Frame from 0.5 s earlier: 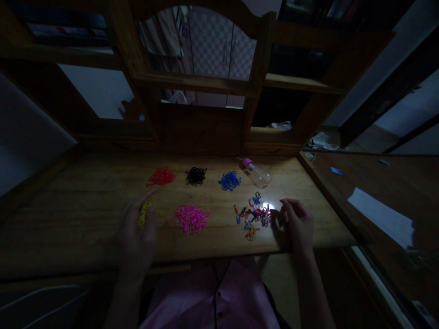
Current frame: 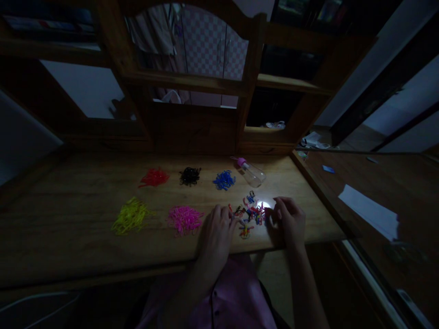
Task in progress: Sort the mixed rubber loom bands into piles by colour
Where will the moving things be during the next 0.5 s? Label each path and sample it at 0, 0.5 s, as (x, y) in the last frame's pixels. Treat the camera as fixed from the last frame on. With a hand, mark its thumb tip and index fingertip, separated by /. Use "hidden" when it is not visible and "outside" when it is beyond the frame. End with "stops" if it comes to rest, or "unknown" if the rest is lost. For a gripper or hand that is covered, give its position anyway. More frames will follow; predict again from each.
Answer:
left hand: (234, 220)/(233, 220) (227, 213)/(227, 215)
right hand: (278, 201)/(276, 202) (252, 201)/(254, 201)

